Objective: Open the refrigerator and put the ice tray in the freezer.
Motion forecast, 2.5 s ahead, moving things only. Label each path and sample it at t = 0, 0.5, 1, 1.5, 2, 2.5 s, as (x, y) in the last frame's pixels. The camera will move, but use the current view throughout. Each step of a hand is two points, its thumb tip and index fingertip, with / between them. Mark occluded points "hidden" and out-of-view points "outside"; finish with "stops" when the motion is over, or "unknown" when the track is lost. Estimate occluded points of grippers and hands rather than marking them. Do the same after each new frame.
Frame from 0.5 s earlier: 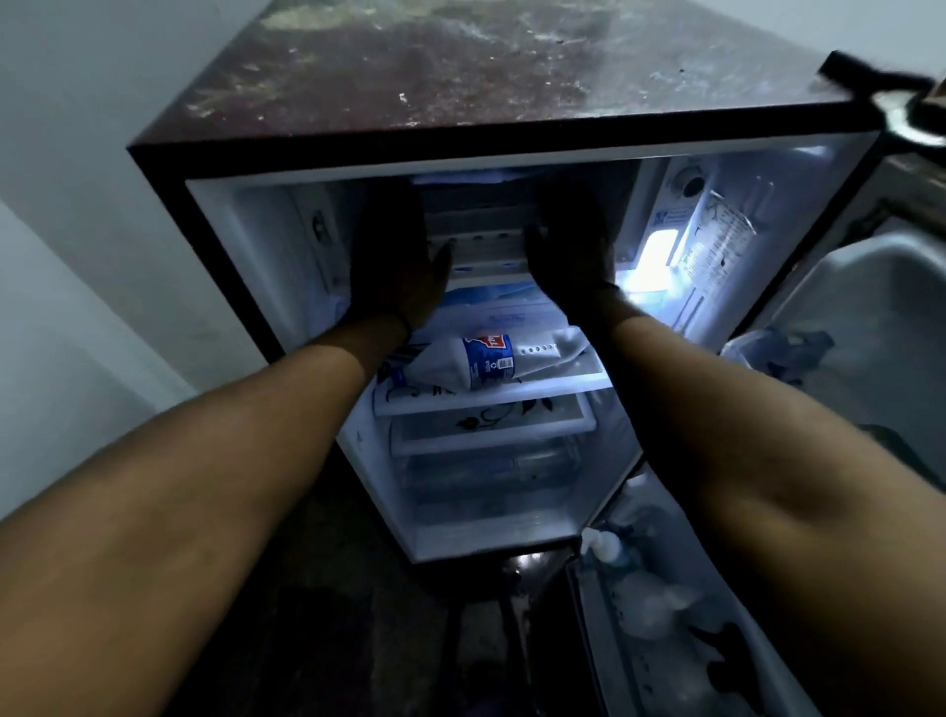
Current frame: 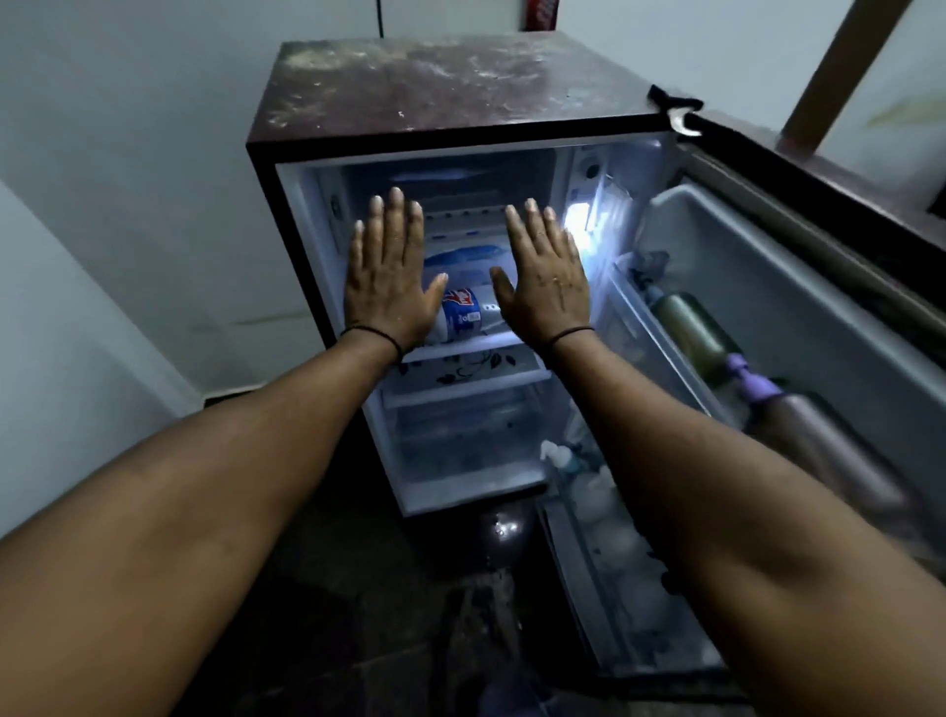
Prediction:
maroon refrigerator door: (732, 407) (732, 407) (702, 429) (532, 407) (489, 341) (489, 334)
left hand: (441, 273)/(404, 203) (590, 297)/(566, 230) (604, 344)/(560, 281) (438, 183)/(387, 113) (356, 142)/(301, 88) (331, 121)/(290, 60)
right hand: (497, 266)/(514, 208) (768, 234)/(741, 226) (897, 287)/(882, 243) (595, 230)/(610, 227) (438, 169)/(472, 131) (424, 159)/(460, 109)

